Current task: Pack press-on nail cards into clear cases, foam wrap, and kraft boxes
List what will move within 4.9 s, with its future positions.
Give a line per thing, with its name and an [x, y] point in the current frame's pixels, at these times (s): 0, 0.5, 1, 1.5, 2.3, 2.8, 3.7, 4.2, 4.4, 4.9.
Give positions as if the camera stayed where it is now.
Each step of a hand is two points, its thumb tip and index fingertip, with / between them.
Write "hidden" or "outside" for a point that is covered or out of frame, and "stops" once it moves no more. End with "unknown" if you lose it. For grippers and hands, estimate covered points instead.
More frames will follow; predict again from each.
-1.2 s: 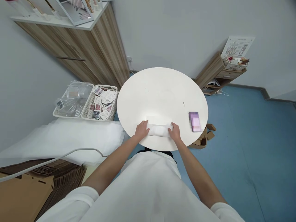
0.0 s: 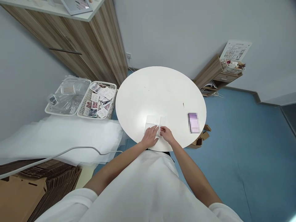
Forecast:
white foam-wrapped case: [154, 127] [157, 128] [160, 127] [163, 126] [164, 127] [164, 127] [165, 128] [165, 129] [165, 128] [150, 119]
left hand: [157, 139]/[160, 128] [155, 142]/[159, 134] [155, 131]/[145, 127] [161, 129]/[159, 127] [163, 133]/[164, 127] [164, 134]/[165, 124] [164, 130]/[157, 126] [162, 130]/[158, 129] [162, 130]/[158, 128] [148, 123]/[145, 118]
right hand: [161, 133]/[160, 128] [161, 136]/[162, 127] [165, 134]/[165, 125] [166, 133]/[164, 124] [165, 126]/[164, 124] [166, 134]/[163, 124] [168, 126]/[169, 122] [170, 131]/[171, 127] [171, 132]/[170, 128] [154, 126]/[155, 119]

